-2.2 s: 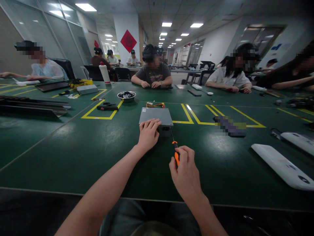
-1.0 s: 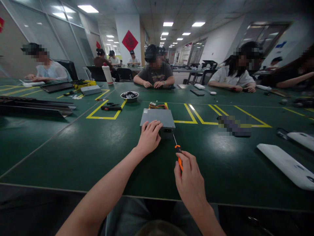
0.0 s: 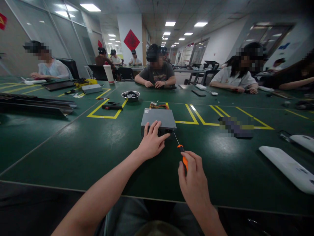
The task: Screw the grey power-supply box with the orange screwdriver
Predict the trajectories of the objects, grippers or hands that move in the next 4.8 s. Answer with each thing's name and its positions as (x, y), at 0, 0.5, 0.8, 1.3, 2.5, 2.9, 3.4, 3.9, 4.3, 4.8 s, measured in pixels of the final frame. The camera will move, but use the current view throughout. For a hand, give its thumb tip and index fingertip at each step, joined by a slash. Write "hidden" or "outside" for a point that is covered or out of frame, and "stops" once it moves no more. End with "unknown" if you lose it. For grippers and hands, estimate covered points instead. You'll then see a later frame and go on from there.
orange and black screwdriver: (182, 151) (180, 152) (182, 151) (181, 152) (184, 151) (183, 154) (175, 150) (173, 150) (168, 149) (171, 148)
left hand: (163, 141)/(170, 134) (164, 142)/(170, 133) (164, 143)/(170, 133) (163, 143)/(170, 133) (168, 144)/(174, 133) (164, 145)/(173, 136) (160, 145)/(164, 142) stops
right hand: (182, 162)/(182, 153) (179, 164)/(178, 153) (181, 163)/(179, 155) (181, 162)/(182, 154) (183, 157)/(186, 154) (185, 163)/(188, 158) (176, 157)/(178, 153) (173, 157)/(175, 153) (170, 157)/(168, 153) (172, 158)/(170, 148)

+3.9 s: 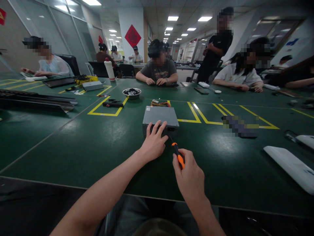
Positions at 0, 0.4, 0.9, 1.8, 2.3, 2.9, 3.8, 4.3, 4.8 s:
orange and black screwdriver: (176, 149) (171, 148) (174, 147) (173, 148) (174, 148) (174, 148) (173, 150) (175, 151) (185, 151)
left hand: (163, 144)/(166, 141) (163, 143)/(165, 141) (163, 142)/(165, 140) (163, 141)/(165, 140) (161, 137)/(167, 131) (161, 131)/(167, 124) (164, 130)/(166, 125) stops
right hand: (176, 157)/(178, 152) (173, 156)/(171, 153) (175, 158)/(173, 147) (171, 157)/(173, 151) (173, 156)/(173, 150) (173, 156)/(174, 149) (173, 155)/(173, 153) (176, 157)/(176, 154) (186, 158)/(186, 156)

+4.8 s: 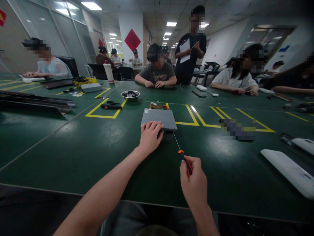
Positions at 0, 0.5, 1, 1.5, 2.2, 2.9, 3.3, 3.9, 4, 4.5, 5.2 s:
left hand: (162, 132)/(164, 128) (162, 132)/(164, 128) (162, 132)/(164, 128) (162, 132)/(164, 128) (162, 132)/(164, 128) (162, 132)/(164, 128) (162, 132)/(164, 128) (162, 135)/(166, 126) (162, 136)/(168, 126) (164, 143)/(172, 136) (167, 144)/(171, 135)
right hand: (184, 162)/(184, 160) (182, 161)/(183, 159) (183, 158)/(182, 161) (181, 160)/(182, 158) (182, 162)/(182, 156) (183, 165)/(181, 154) (179, 165)/(179, 154) (179, 166)/(179, 153) (180, 166)/(179, 154) (182, 166)/(181, 155) (185, 166)/(182, 156)

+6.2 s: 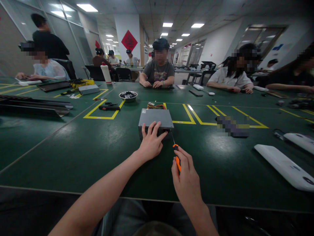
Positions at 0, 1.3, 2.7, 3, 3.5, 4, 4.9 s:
orange and black screwdriver: (176, 150) (181, 150) (170, 149) (167, 150) (166, 151) (170, 147) (164, 148)
left hand: (160, 142)/(167, 133) (163, 142)/(171, 132) (155, 141)/(159, 141) (154, 138)/(160, 135) (153, 135)/(161, 125) (154, 133)/(161, 126) (156, 132)/(161, 126)
right hand: (175, 161)/(174, 151) (184, 156)/(182, 152) (174, 157)/(172, 151) (167, 158)/(168, 151) (164, 159)/(165, 151) (170, 158)/(169, 150) (163, 162)/(157, 150)

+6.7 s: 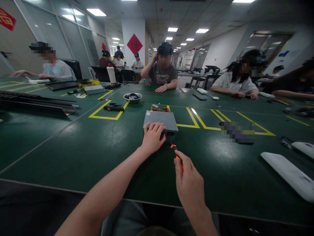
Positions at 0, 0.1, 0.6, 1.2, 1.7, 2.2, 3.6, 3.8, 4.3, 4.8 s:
orange and black screwdriver: (175, 150) (173, 151) (174, 153) (171, 154) (171, 153) (179, 158) (185, 155) (181, 156) stops
right hand: (175, 162)/(174, 152) (173, 163)/(173, 153) (173, 162)/(175, 154) (171, 159)/(172, 157) (177, 156)/(175, 163) (187, 161)/(183, 168) (191, 159)/(189, 164) (185, 160)/(182, 161) (180, 158)/(177, 156) (181, 158)/(178, 156)

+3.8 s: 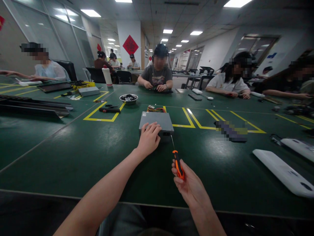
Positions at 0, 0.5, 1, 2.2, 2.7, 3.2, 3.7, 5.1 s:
left hand: (157, 135)/(163, 130) (156, 135)/(163, 131) (157, 134)/(162, 130) (158, 135)/(165, 128) (158, 135)/(165, 128) (158, 135)/(165, 128) (158, 135)/(165, 129) (161, 145)/(171, 135)
right hand: (180, 160)/(177, 161) (175, 158)/(172, 156) (176, 158)/(174, 156) (178, 157)/(174, 153) (178, 156)/(176, 153) (177, 155)/(175, 153) (178, 155)/(174, 152) (179, 155)/(177, 153)

